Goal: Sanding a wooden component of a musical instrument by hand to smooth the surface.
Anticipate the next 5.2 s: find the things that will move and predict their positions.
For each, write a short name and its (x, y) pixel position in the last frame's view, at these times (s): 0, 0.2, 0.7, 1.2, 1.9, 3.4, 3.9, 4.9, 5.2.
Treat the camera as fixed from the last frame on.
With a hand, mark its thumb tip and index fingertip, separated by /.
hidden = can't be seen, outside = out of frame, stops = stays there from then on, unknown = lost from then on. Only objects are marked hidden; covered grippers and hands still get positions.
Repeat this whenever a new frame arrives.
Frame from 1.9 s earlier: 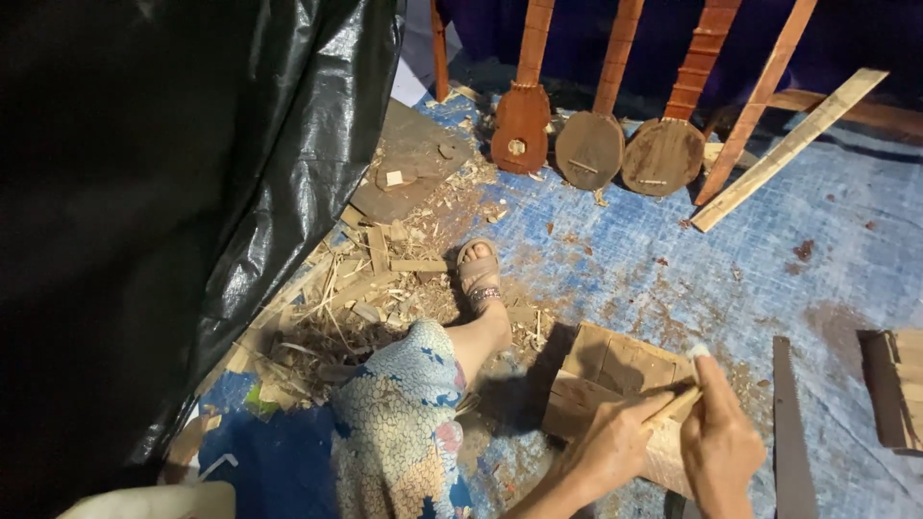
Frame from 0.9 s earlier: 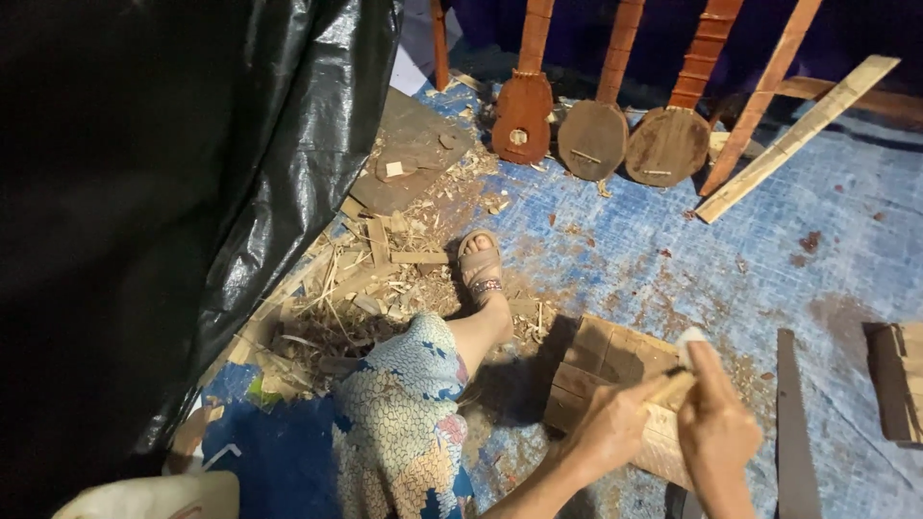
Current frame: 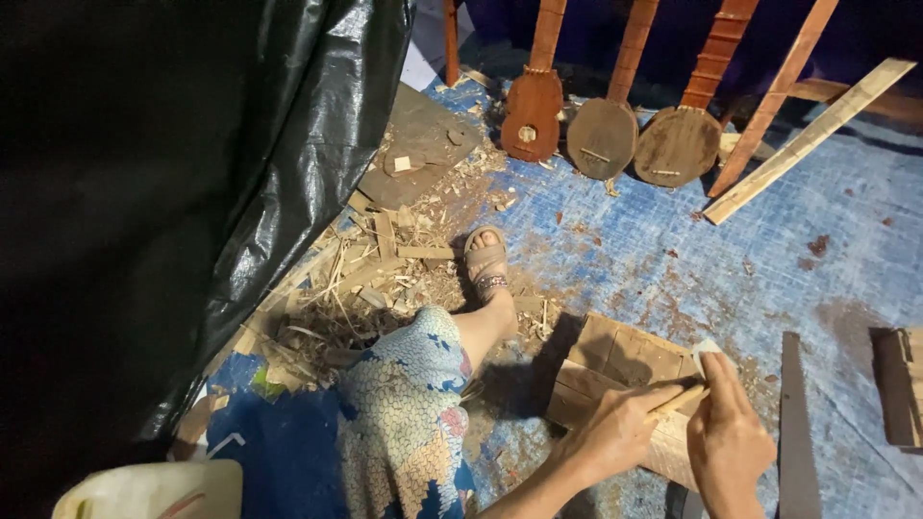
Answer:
thin oval pale wooden panel: (674, 404) (673, 405) (673, 402) (676, 405) (673, 403) (656, 394) (665, 398) (673, 404) (683, 406)
small folded piece of sandpaper: (705, 353) (703, 356) (706, 362) (711, 361) (697, 353) (686, 353) (698, 354) (704, 353) (710, 350)
left hand: (651, 417)/(681, 383) (645, 420)/(676, 384) (648, 419)/(676, 383) (645, 428)/(680, 384) (650, 415)/(691, 381) (633, 413)/(663, 375) (648, 415)/(679, 376) (650, 423)/(674, 381) (651, 425)/(684, 389)
right hand: (717, 398)/(709, 356) (717, 393)/(707, 361) (722, 392)/(718, 365) (723, 385)/(719, 359) (713, 375)/(702, 348) (693, 394)/(691, 353) (707, 387)/(700, 356) (722, 398)/(714, 353) (722, 387)/(717, 354)

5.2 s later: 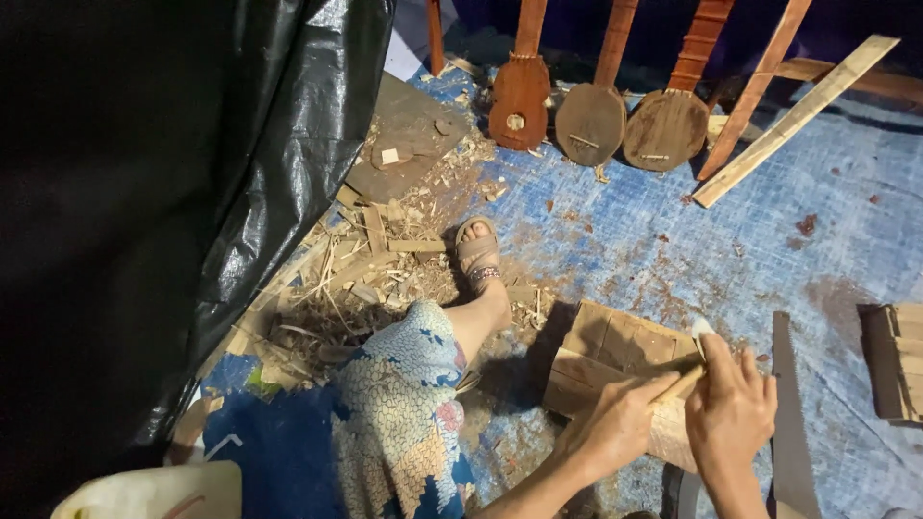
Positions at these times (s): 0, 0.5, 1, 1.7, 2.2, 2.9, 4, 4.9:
thin oval pale wooden panel: (675, 389) (670, 391) (657, 384) (668, 383) (663, 384) (660, 386) stops
small folded piece of sandpaper: (701, 333) (694, 340) (686, 341) (703, 333) (698, 336) (691, 339) (683, 344) (680, 344)
left hand: (644, 409)/(676, 372) (638, 408)/(675, 369) (637, 406)/(662, 359) (639, 404)/(667, 366) (634, 408)/(663, 364) (630, 410)/(663, 364) (633, 406)/(662, 366) (641, 409)/(671, 374)
right hand: (713, 369)/(708, 336) (710, 378)/(703, 342) (699, 385)/(692, 341) (711, 374)/(710, 337) (715, 378)/(710, 345) (702, 373)/(699, 346) (687, 374)/(688, 341) (696, 373)/(698, 340)

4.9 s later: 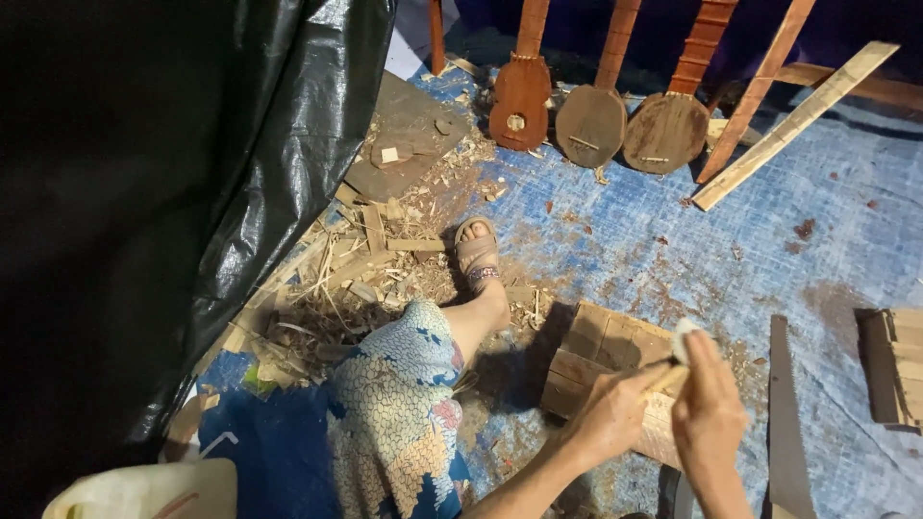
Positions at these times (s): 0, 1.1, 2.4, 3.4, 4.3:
small folded piece of sandpaper: (684, 337) (696, 330) (694, 334) (681, 334) (701, 326)

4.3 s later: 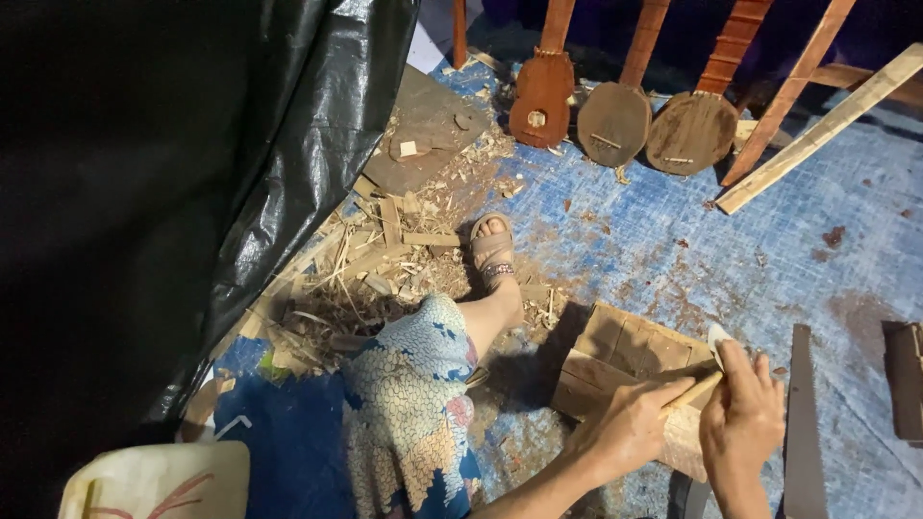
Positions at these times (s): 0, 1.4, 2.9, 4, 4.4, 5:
thin oval pale wooden panel: (687, 395) (685, 402) (666, 394) (672, 402) (683, 400) (689, 403)
small folded piece of sandpaper: (717, 342) (714, 346) (698, 351) (699, 354) (706, 346) (716, 345)
right hand: (732, 378)/(722, 342) (727, 388)/(717, 350) (701, 395)/(702, 351) (711, 389)/(704, 358) (720, 375)/(715, 350) (723, 379)/(716, 352)

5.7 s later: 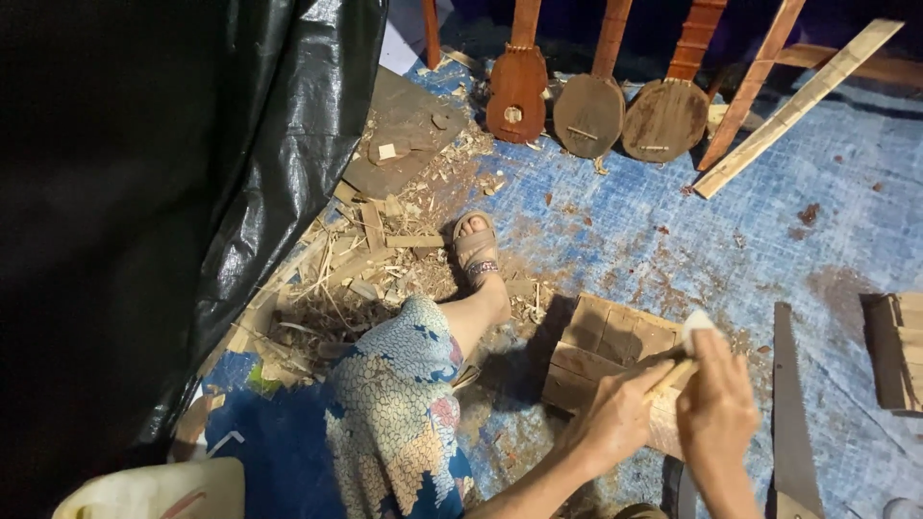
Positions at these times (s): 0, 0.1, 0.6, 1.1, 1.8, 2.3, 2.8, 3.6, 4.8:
thin oval pale wooden panel: (663, 383) (652, 377) (665, 386) (670, 384) (656, 354) (664, 360) (651, 350) (675, 377) (676, 358)
small folded piece of sandpaper: (695, 329) (676, 329) (692, 333) (700, 324) (714, 370) (680, 370) (676, 366) (784, 349) (721, 351)
left hand: (638, 406)/(669, 359) (639, 398)/(659, 352) (637, 406)/(671, 365) (643, 408)/(670, 361) (631, 383)/(654, 337) (642, 387)/(666, 345) (631, 374)/(649, 340) (632, 387)/(646, 344) (651, 383)/(666, 350)
right hand: (702, 355)/(695, 329) (686, 371)/(679, 334) (704, 371)/(695, 337) (709, 360)/(703, 328) (745, 381)/(756, 320) (709, 376)/(712, 320) (698, 377)/(690, 338) (796, 365)/(808, 359) (713, 357)/(719, 343)

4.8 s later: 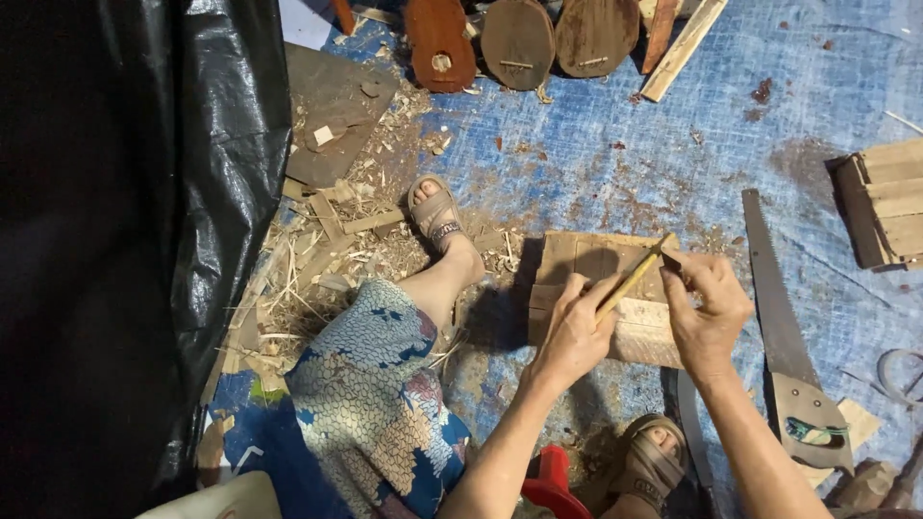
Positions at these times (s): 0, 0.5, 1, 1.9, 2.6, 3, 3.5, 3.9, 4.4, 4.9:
thin oval pale wooden panel: (630, 280) (630, 284) (630, 289) (641, 303) (640, 295) (638, 298) (640, 295) (630, 289) (632, 295) (631, 297)
small folded piece of sandpaper: (672, 262) (649, 260) (655, 263) (668, 250) (661, 254) (647, 262) (656, 246) (642, 253) (643, 264) (648, 263)
left hand: (611, 311)/(619, 274) (614, 317)/(629, 287) (613, 317)/(633, 287) (625, 326)/(647, 282) (626, 323)/(649, 278) (617, 329)/(639, 295) (626, 323)/(642, 280) (617, 317)/(630, 283) (612, 325)/(630, 295) (610, 326)/(631, 293)
right hand: (666, 270)/(668, 254) (664, 279)/(640, 259) (661, 269)/(641, 256) (684, 269)/(662, 250) (696, 280)/(664, 247) (668, 282)/(645, 258) (681, 270)/(660, 243) (671, 279)/(641, 256) (669, 292)/(641, 267) (671, 300)/(643, 267)

